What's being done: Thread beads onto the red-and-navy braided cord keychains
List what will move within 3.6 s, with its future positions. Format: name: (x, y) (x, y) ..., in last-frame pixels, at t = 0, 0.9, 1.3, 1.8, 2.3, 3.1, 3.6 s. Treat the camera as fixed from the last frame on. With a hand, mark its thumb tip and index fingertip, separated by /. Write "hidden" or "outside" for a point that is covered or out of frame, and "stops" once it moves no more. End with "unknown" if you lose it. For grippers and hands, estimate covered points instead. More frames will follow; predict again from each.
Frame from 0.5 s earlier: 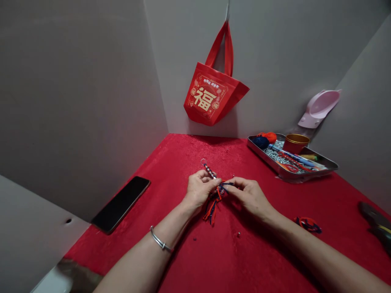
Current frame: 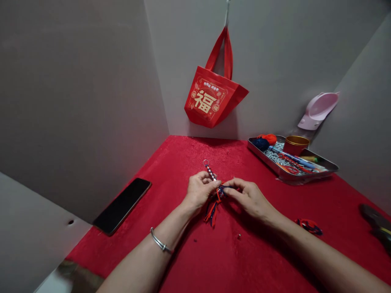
braided keychain with white beads and metal ring: (215, 181) (228, 188) (231, 189) (243, 198) (241, 206) (242, 209) hidden
left hand: (225, 181)/(218, 179) (231, 192)/(227, 200) (231, 190)/(231, 199) (218, 189)/(215, 193) (222, 185)/(217, 185) (224, 180)/(220, 173) (223, 180)/(214, 165)
right hand: (228, 187)/(224, 187) (238, 169)/(241, 178) (238, 170)/(242, 179) (238, 176)/(245, 183) (231, 185)/(234, 192) (226, 178)/(226, 184) (223, 187)/(224, 194)

